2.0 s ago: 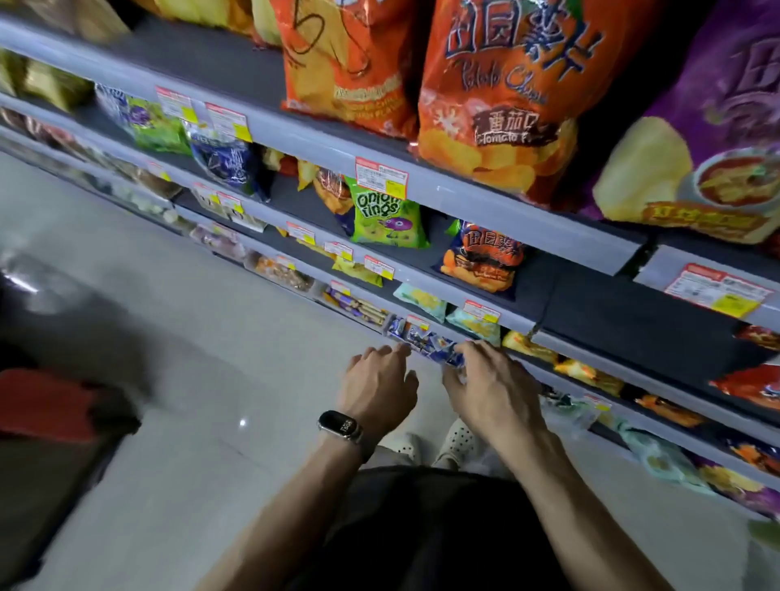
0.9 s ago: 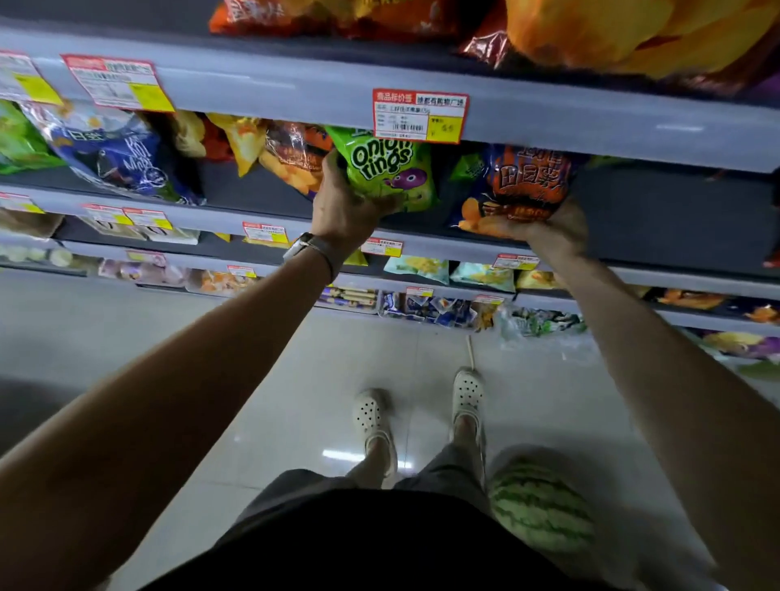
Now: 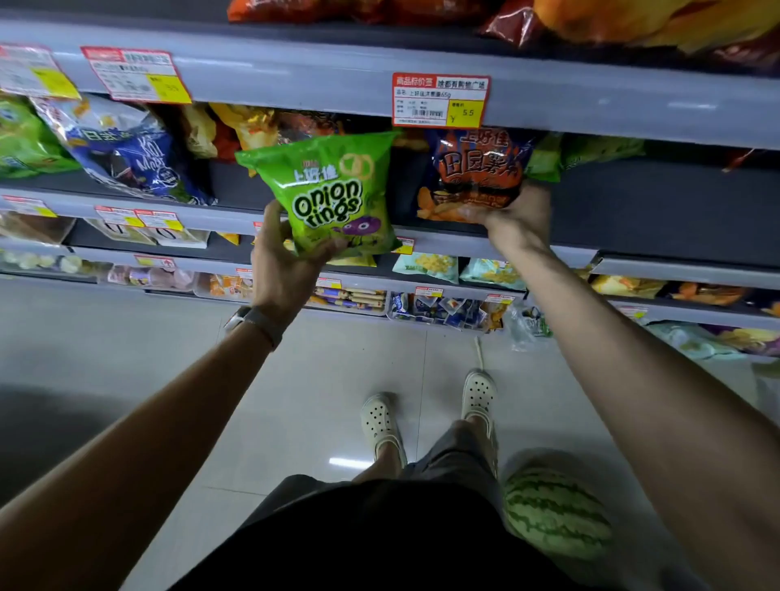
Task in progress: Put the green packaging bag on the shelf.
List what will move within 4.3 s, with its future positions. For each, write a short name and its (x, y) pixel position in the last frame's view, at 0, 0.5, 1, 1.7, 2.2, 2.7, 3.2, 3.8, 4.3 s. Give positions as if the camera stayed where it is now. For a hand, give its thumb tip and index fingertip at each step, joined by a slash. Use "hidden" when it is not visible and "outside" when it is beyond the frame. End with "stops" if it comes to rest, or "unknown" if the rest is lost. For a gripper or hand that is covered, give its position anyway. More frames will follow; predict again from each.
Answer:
green onion rings bag: (329, 195) (290, 226) (412, 223) (525, 177) (520, 202) stops
navy and orange chips bag: (473, 174) (405, 163) (402, 175) stops
left hand: (343, 242)/(308, 215) (303, 272)/(267, 248) (416, 268)/(385, 227) (535, 198)/(499, 167) (499, 236)/(474, 195) (340, 340)/(342, 328) (122, 409)/(132, 376) (37, 309)/(46, 294) outside
right hand: (456, 207)/(479, 188) (399, 197)/(422, 180) (467, 244)/(478, 229) (558, 206)/(556, 199) (575, 237)/(587, 221) (381, 326)/(390, 310) (135, 392)/(161, 363) (107, 268)/(129, 267) (114, 199)/(182, 163)

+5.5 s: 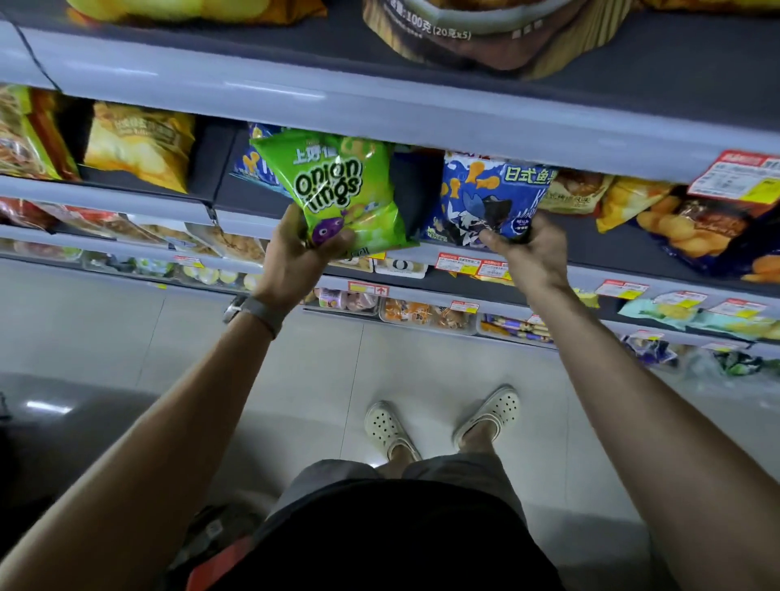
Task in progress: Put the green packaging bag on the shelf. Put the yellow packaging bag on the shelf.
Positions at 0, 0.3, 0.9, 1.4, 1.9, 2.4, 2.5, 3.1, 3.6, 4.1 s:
green onion rings bag: (335, 191) (294, 223) (332, 225) (498, 212) (539, 214) (541, 218) (538, 228) stops
blue Koi Mori snack bag: (485, 201) (419, 183) (401, 163) (385, 181) stops
left hand: (353, 240)/(330, 219) (311, 271)/(292, 246) (343, 273)/(319, 248) (500, 252)/(471, 224) (546, 239)/(518, 213) (500, 262)/(485, 231) (492, 271)/(483, 237) (296, 373)/(299, 353) (113, 344)/(127, 322) (32, 328)/(48, 316)
right hand: (483, 236)/(499, 223) (420, 215)/(436, 204) (422, 214)/(442, 199) (507, 265)/(519, 249) (557, 246)/(573, 226) (565, 256)/(581, 246) (568, 266)/(589, 255) (328, 373)/(342, 352) (135, 343)/(160, 320) (47, 300)/(76, 287)

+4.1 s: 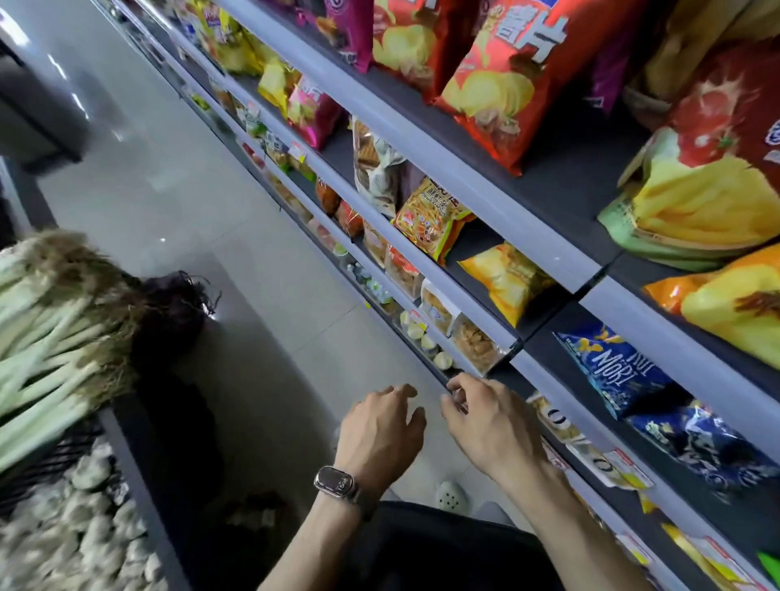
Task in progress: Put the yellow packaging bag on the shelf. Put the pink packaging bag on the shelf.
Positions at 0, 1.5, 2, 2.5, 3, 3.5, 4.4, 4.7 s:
yellow and red prawn crackers bag: (433, 219) (449, 228) (442, 222) (384, 227) (372, 219) (443, 243) (492, 268) (491, 266)
yellow potato chips bag: (508, 280) (498, 268) (494, 264) (458, 227) (437, 203) (422, 209) stops
left hand: (423, 400)/(418, 384) (440, 233)/(426, 212) (436, 238)/(428, 223) (373, 249)/(368, 228) (362, 243)/(356, 222) (426, 264)/(419, 244) (456, 274)/(464, 258) (439, 282)/(452, 261)
right hand: (444, 390)/(449, 380) (508, 242)/(535, 293) (482, 268)/(504, 285) (438, 248)/(480, 253) (415, 231)/(446, 234) (443, 278)/(447, 277) (490, 296)/(502, 294) (488, 311)/(505, 303)

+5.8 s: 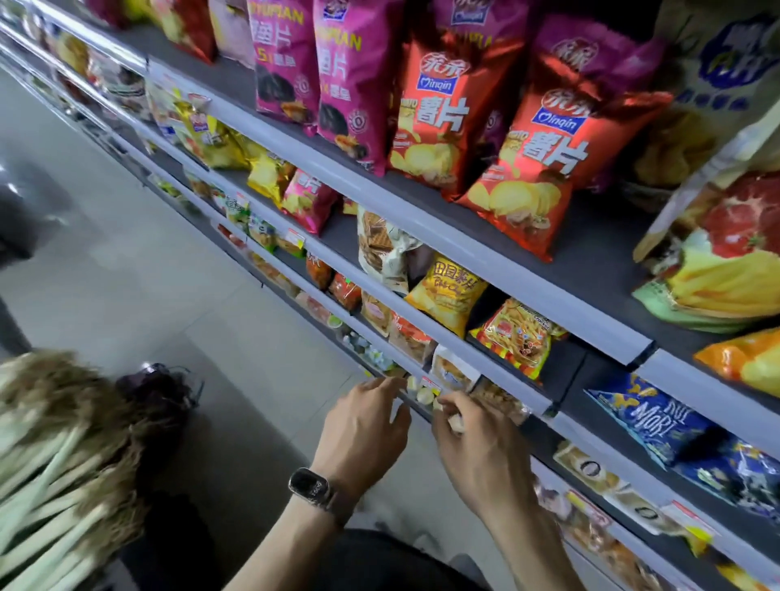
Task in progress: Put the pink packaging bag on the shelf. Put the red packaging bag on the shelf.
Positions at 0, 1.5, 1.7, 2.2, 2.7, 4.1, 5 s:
left hand: (404, 395)/(407, 373) (152, 216)/(152, 215) (146, 205)/(146, 206) (109, 155)/(112, 156) (61, 71)/(71, 73) outside outside
right hand: (436, 409)/(437, 401) (176, 194)/(185, 198) (166, 180)/(175, 184) (123, 146)/(131, 150) (78, 44)/(83, 43) outside outside

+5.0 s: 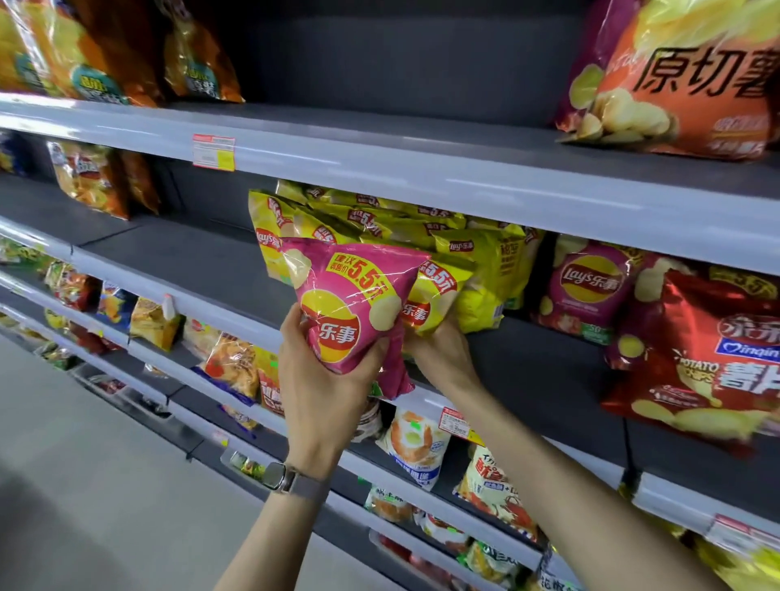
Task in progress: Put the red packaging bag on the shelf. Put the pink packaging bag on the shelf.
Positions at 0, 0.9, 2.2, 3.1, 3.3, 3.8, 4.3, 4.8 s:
pink Lay's chips bag: (347, 311) (588, 296) (636, 317) stops
yellow Lay's chips bag: (429, 292) (377, 304) stops
red Qinqin potato chips bag: (713, 363) (713, 363) (713, 363) (719, 365) (709, 365) (694, 356) (578, 339) (595, 341)
pink Lay's chips bag: outside outside outside outside outside outside (737, 384) (683, 361)
left hand: (387, 338)/(308, 298) (607, 317)/(533, 302) (716, 413)/(637, 347) (773, 415)/(664, 342) (752, 414)/(663, 344) (728, 412)/(660, 340) (613, 394)/(557, 333) (625, 401)/(569, 333)
right hand: (391, 320)/(417, 294) (614, 403)/(620, 364) outside outside outside outside (728, 398)/outside (664, 379)/(740, 373)

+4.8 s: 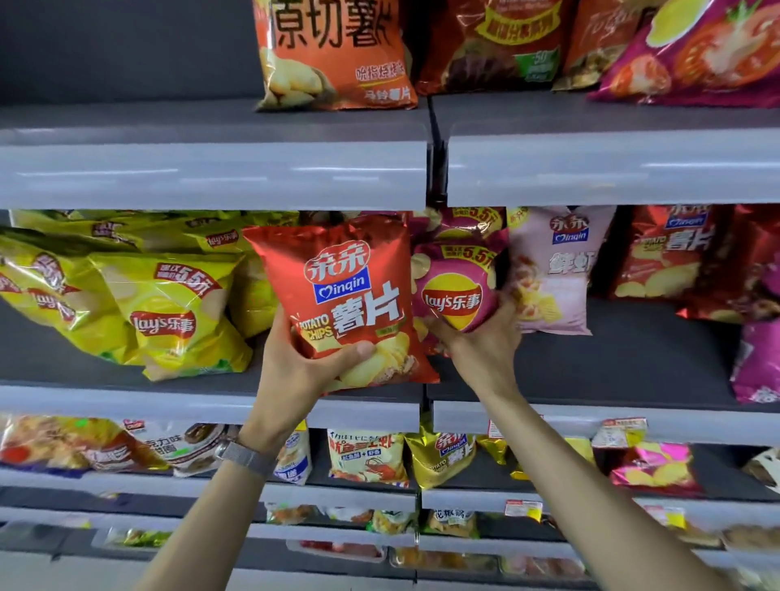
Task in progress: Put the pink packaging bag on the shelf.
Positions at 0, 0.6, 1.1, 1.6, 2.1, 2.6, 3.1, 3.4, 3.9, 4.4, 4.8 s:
red Qinqin potato chips bag: (345, 302) (559, 307) (678, 284) (696, 280) (694, 284) (703, 274) stops
pink Lay's chips bag: (456, 292) (428, 309) (428, 309) (428, 309) (428, 309) (428, 309) (428, 309) (428, 309) hidden hidden hidden
pink Moyupian snack bag: (760, 341) (760, 341) (760, 341) (760, 341) (760, 341) (760, 341) (760, 341) (760, 341) outside outside outside
left hand: (372, 350)/(329, 300) (571, 348)/(518, 293) (690, 309)/(623, 270) (682, 296)/(647, 272) (671, 329)/(651, 288) (689, 355)/(655, 311) (774, 412)/(746, 364) outside outside outside outside
right hand: (424, 316)/(490, 291) (620, 351)/(609, 340) (687, 358)/(711, 325) (690, 355)/(707, 314) (679, 347)/(697, 310) (721, 372)/(726, 357) outside outside outside outside outside

